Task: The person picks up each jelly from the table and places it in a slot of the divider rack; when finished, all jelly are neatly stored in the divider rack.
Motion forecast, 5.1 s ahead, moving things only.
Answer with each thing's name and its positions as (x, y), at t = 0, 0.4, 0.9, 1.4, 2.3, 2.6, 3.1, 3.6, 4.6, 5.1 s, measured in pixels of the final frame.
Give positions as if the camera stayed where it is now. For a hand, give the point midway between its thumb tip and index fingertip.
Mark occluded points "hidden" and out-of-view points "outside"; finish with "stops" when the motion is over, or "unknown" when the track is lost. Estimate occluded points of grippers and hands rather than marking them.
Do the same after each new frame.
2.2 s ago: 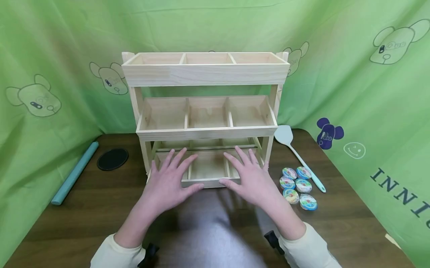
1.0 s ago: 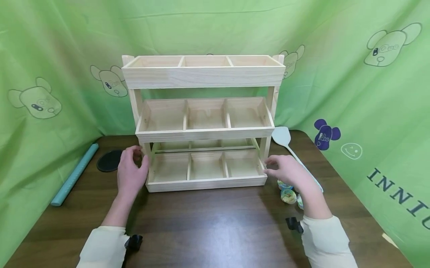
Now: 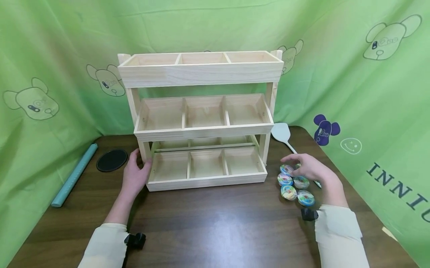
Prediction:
jelly cup with colorful lid: (287, 170) (287, 170) (283, 168) (283, 168) (282, 163) (276, 165) (254, 165) (237, 162) (210, 161) (197, 162)
right hand: (290, 169) (290, 171) (288, 170) (287, 170) (286, 165) (279, 167) (256, 168) (240, 165) (211, 162) (198, 164)

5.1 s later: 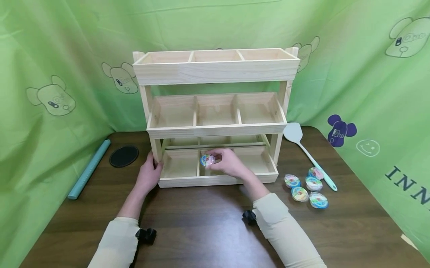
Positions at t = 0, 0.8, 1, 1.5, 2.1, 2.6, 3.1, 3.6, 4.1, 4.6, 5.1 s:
jelly cup with colorful lid: (208, 161) (188, 161) (184, 161) (177, 161) (171, 161) stops
right hand: (208, 163) (189, 162) (184, 163) (177, 162) (171, 163) (171, 163) (175, 156) (182, 156) (196, 158) (222, 162) (257, 159)

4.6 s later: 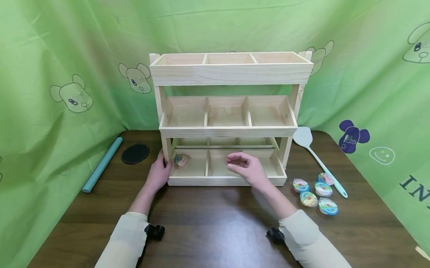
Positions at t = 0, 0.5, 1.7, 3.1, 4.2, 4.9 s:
jelly cup with colorful lid: (326, 179) (326, 179) (326, 179) (322, 174) (324, 165) (297, 161)
right hand: (231, 163) (266, 161) (330, 168) (328, 175) (327, 165) (298, 162)

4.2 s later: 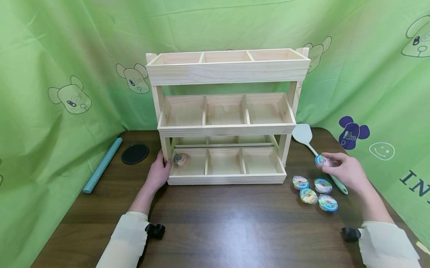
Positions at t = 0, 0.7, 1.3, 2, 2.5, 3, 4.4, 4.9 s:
jelly cup with colorful lid: (323, 162) (295, 159) (269, 158) (242, 157) (226, 160) (212, 164) (192, 163) (189, 165)
right hand: (326, 162) (297, 159) (269, 159) (243, 158) (227, 161) (211, 166) (191, 165) (189, 168)

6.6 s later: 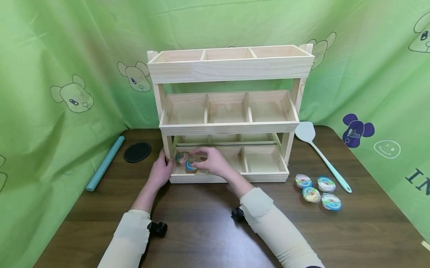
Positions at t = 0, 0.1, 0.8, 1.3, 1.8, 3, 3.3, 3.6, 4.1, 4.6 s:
jelly cup with colorful lid: (304, 181) (304, 181) (304, 181) (304, 181) (304, 181) (304, 181) (304, 181) (303, 180) (305, 175) (301, 170)
right hand: (193, 160) (196, 161) (221, 162) (248, 162) (268, 165) (298, 173) (302, 176) (303, 181) (306, 176) (302, 169)

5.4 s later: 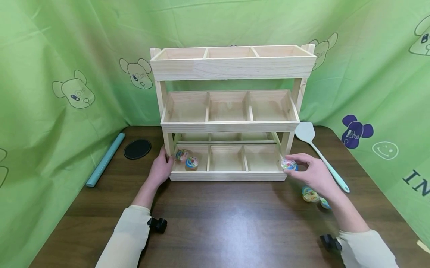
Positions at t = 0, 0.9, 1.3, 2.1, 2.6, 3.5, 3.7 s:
jelly cup with colorful lid: (289, 165) (269, 160) (261, 159) (242, 155) (232, 154) (219, 156) (219, 155)
right hand: (289, 165) (269, 162) (260, 159) (241, 156) (231, 155) (217, 158) (218, 158)

